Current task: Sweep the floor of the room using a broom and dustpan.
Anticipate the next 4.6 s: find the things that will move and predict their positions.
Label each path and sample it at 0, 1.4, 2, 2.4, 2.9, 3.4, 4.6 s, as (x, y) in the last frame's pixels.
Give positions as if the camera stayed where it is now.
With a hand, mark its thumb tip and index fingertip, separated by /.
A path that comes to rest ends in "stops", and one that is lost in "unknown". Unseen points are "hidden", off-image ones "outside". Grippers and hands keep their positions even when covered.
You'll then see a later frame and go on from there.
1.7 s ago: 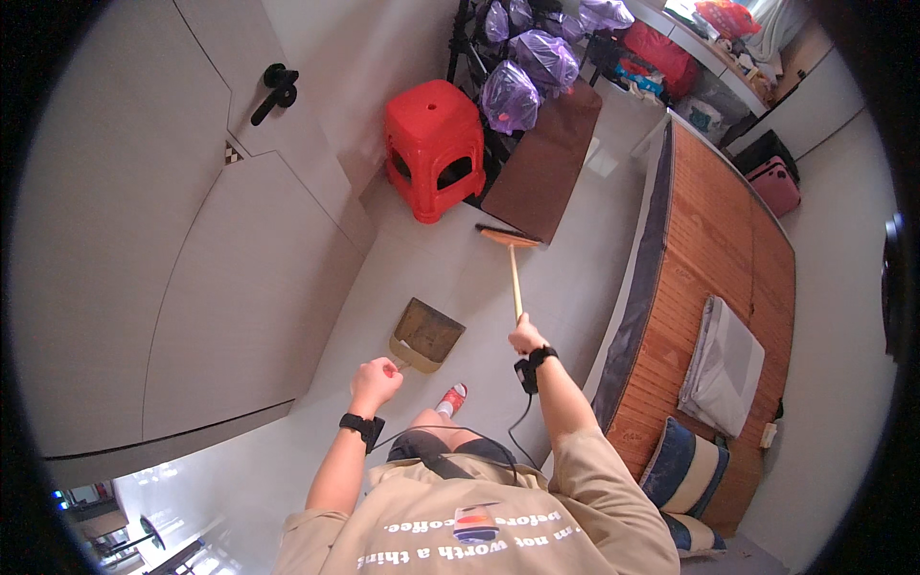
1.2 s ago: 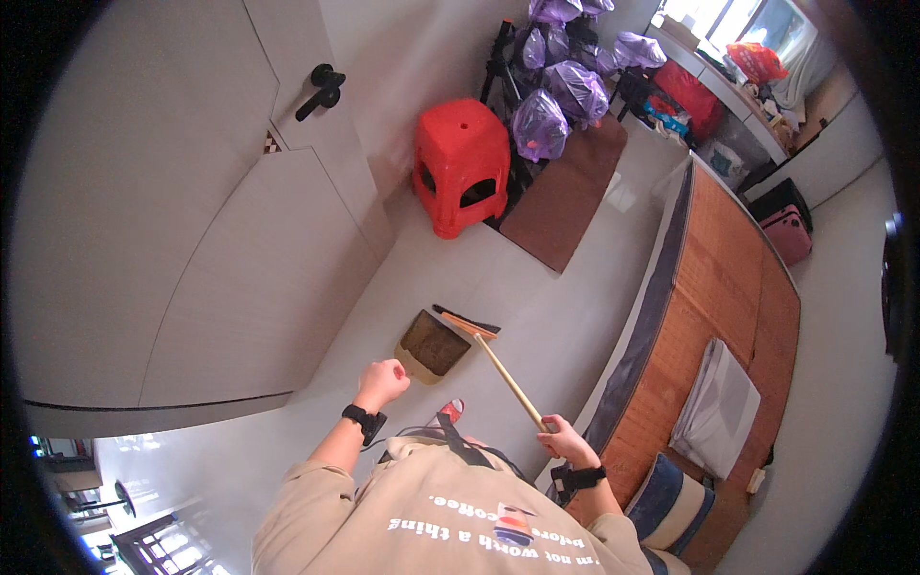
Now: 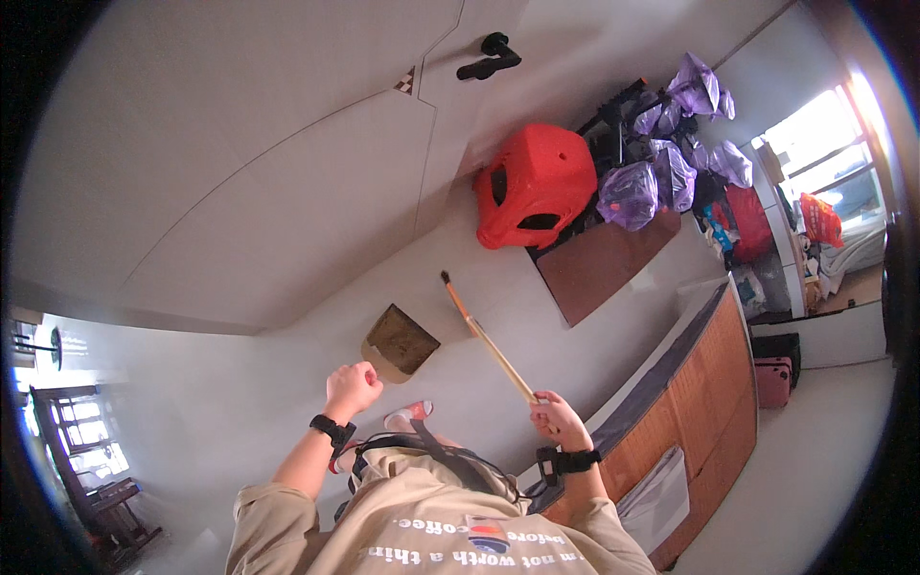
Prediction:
orange broom with yellow handle: (476, 326) (477, 323) (399, 324) (350, 377) (470, 374) (392, 433) (431, 458)
brown long-handled dustpan: (398, 345) (403, 359) (343, 385) (338, 395) (355, 407) (359, 417) (372, 414)
left hand: (376, 382)/(373, 380) (357, 404)/(357, 395) (294, 418)/(296, 408) (303, 407)/(304, 398) (307, 422)/(306, 412) (312, 416)/(313, 408) (318, 387)/(319, 379)
right hand: (529, 398)/(529, 397) (472, 408)/(482, 398) (380, 415)/(387, 409) (375, 472)/(377, 457) (417, 418)/(426, 413) (373, 493)/(377, 490) (395, 506)/(401, 498)

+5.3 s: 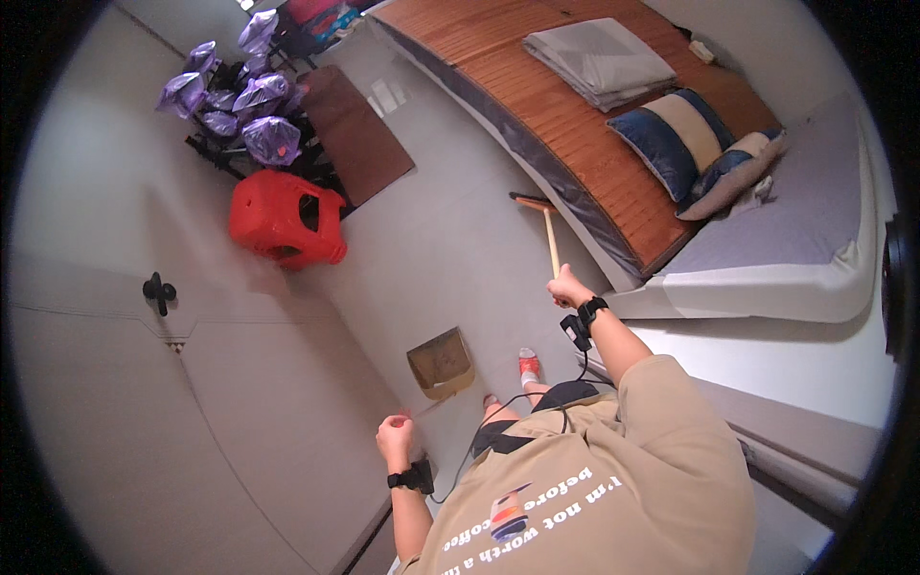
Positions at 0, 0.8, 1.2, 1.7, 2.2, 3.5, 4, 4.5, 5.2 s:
orange broom with yellow handle: (548, 221) (516, 334) (539, 304) (496, 423) (590, 382) (563, 331) (514, 419) (577, 387) (529, 459)
brown long-handled dustpan: (441, 365) (437, 396) (463, 423) (458, 436) (454, 442) (436, 436) (451, 439) (466, 454) (479, 501)
left hand: (404, 423)/(403, 421) (408, 454)/(407, 449) (424, 476)/(425, 467) (432, 467)/(432, 460) (428, 471)/(427, 463) (430, 474)/(430, 468) (436, 451)/(435, 446) (439, 496)/(436, 487) (464, 542)/(461, 535)
right hand: (551, 286)/(560, 275) (566, 390)/(571, 385) (541, 372)/(548, 359) (566, 482)/(568, 466) (589, 434)/(595, 430) (571, 393)/(578, 381) (582, 467)/(588, 464) (597, 438)/(607, 432) (560, 511)/(568, 498)

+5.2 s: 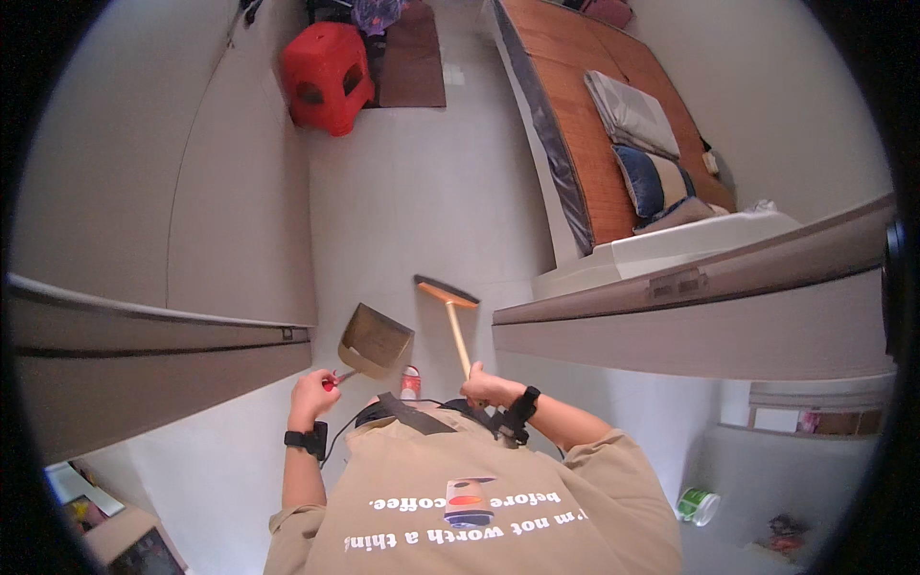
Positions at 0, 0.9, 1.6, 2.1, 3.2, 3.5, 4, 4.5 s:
orange broom with yellow handle: (451, 313) (398, 223) (369, 336) (329, 232) (358, 329) (340, 320) (328, 436) (322, 414)
brown long-handled dustpan: (375, 342) (328, 368) (319, 376) (323, 377) (319, 410) (310, 448) (300, 471) (300, 483)
left hand: (333, 389)/(333, 381) (326, 439)/(324, 427) (313, 433)/(312, 427) (312, 436)/(311, 430) (306, 485)/(305, 473) (301, 511)/(300, 501) (289, 508)/(287, 500) (285, 526)/(284, 516)
right hand: (457, 391)/(467, 387) (428, 285)/(437, 273) (474, 374)/(474, 358) (371, 288)/(374, 272) (430, 392)/(431, 377) (372, 375)/(375, 368) (404, 496)/(404, 478) (369, 477)/(370, 468)

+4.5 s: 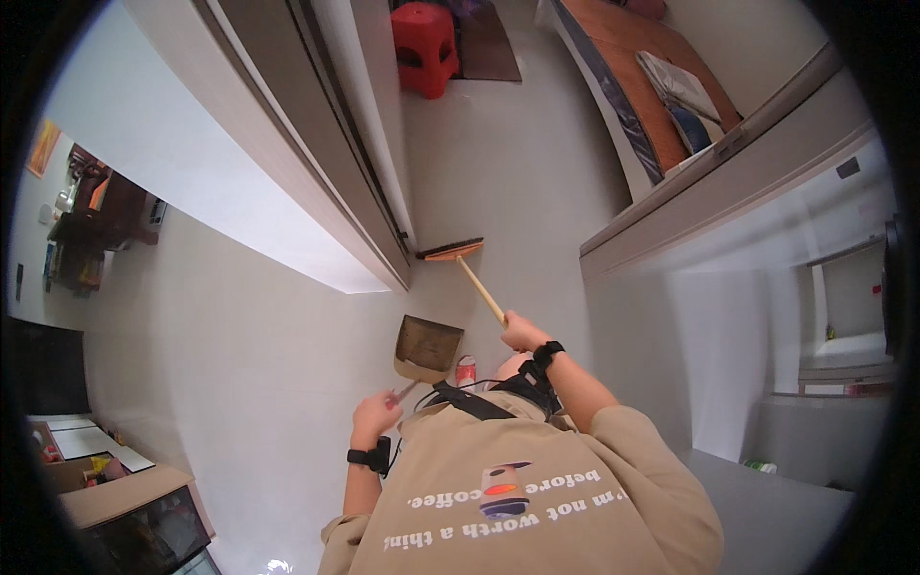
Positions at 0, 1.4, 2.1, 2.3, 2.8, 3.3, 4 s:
orange broom with yellow handle: (464, 266) (572, 335) (544, 359) (556, 335) (484, 386) (529, 397) (562, 417)
brown long-handled dustpan: (427, 351) (438, 373) (427, 375) (425, 388) (419, 398) (423, 407) (430, 411)
left hand: (399, 408)/(397, 400) (392, 398)/(390, 394) (374, 416)/(373, 409) (359, 430)/(362, 421) (361, 428)/(362, 423) (370, 433)/(374, 426) (359, 429)/(368, 426)
right hand: (506, 335)/(505, 329) (559, 423)/(564, 410) (573, 431)/(574, 430) (541, 380)/(543, 378) (480, 482)/(490, 466) (546, 493)/(549, 483) (515, 473)/(526, 468)

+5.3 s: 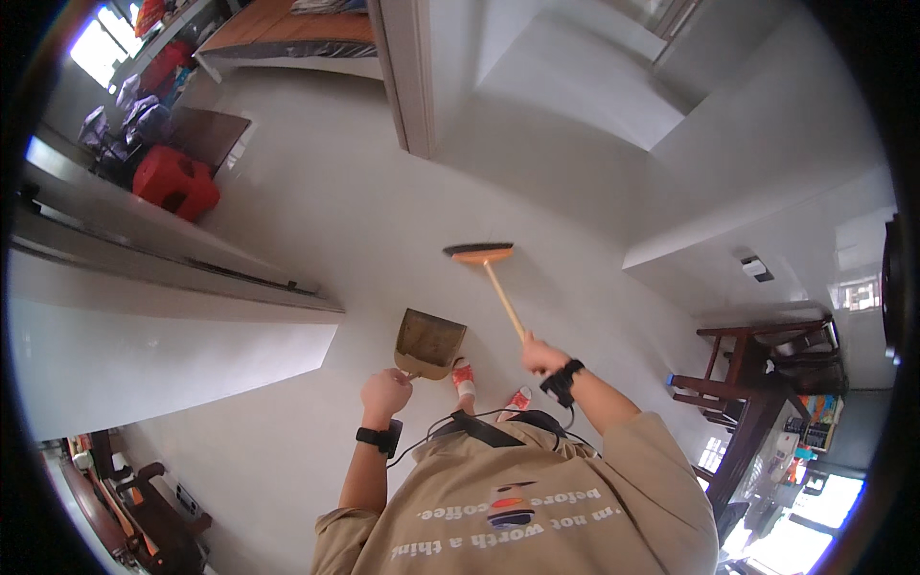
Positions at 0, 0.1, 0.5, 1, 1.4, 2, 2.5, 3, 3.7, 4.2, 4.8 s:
orange broom with yellow handle: (492, 275) (490, 299) (518, 327) (631, 275) (617, 311) (630, 359) (714, 348) (704, 367) (695, 422) (668, 461) (649, 479)
brown long-handled dustpan: (428, 345) (433, 347) (450, 353) (512, 343) (553, 347) (566, 357) (622, 372) (645, 380) (636, 394) (630, 405) (618, 411)
left hand: (402, 383)/(402, 381) (405, 376)/(405, 374) (412, 380)/(408, 376) (462, 390)/(463, 386) (508, 379)/(505, 376) (511, 393)/(510, 388) (572, 406)/(572, 401) (595, 399)/(595, 395) (599, 383)/(597, 380) (595, 389)/(594, 385) (587, 396)/(586, 393)
right hand: (528, 370)/(531, 340) (539, 391)/(540, 375) (597, 406)/(592, 395) (624, 334)/(627, 336) (596, 387)/(599, 380) (638, 444)/(640, 446) (691, 374)/(690, 379) (658, 414)/(670, 409) (665, 483)/(661, 481) (628, 467)/(627, 467) (614, 541)/(611, 537)

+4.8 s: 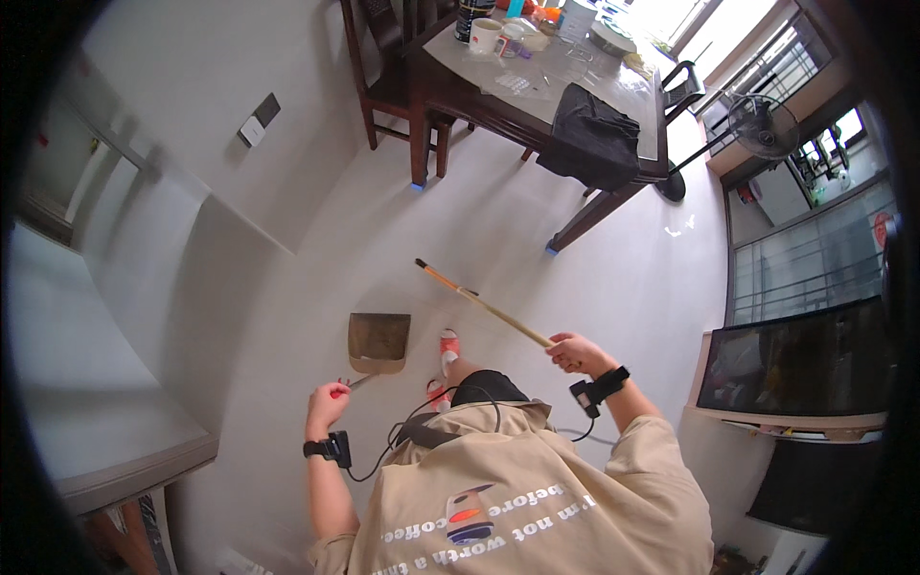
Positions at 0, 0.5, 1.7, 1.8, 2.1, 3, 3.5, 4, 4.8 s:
orange broom with yellow handle: (470, 296) (541, 222) (490, 194) (488, 190) (476, 199) (405, 276) (430, 365) (401, 395) (442, 446)
brown long-handled dustpan: (378, 344) (426, 333) (450, 317) (449, 316) (441, 323) (436, 401) (442, 442) (449, 460) (441, 492)
left hand: (349, 397)/(349, 393) (393, 400)/(391, 393) (433, 385)/(430, 381) (433, 385)/(430, 381) (443, 385)/(440, 381) (479, 457)/(475, 452) (483, 468)/(479, 465) (485, 487)/(481, 486) (472, 502)/(470, 501)
right hand: (552, 346)/(551, 340) (561, 274)/(563, 276) (530, 227)/(536, 227) (526, 223)/(531, 225) (518, 254)/(524, 256) (484, 288)/(480, 283) (522, 359)/(514, 350) (501, 346)/(496, 340) (526, 406)/(516, 397)

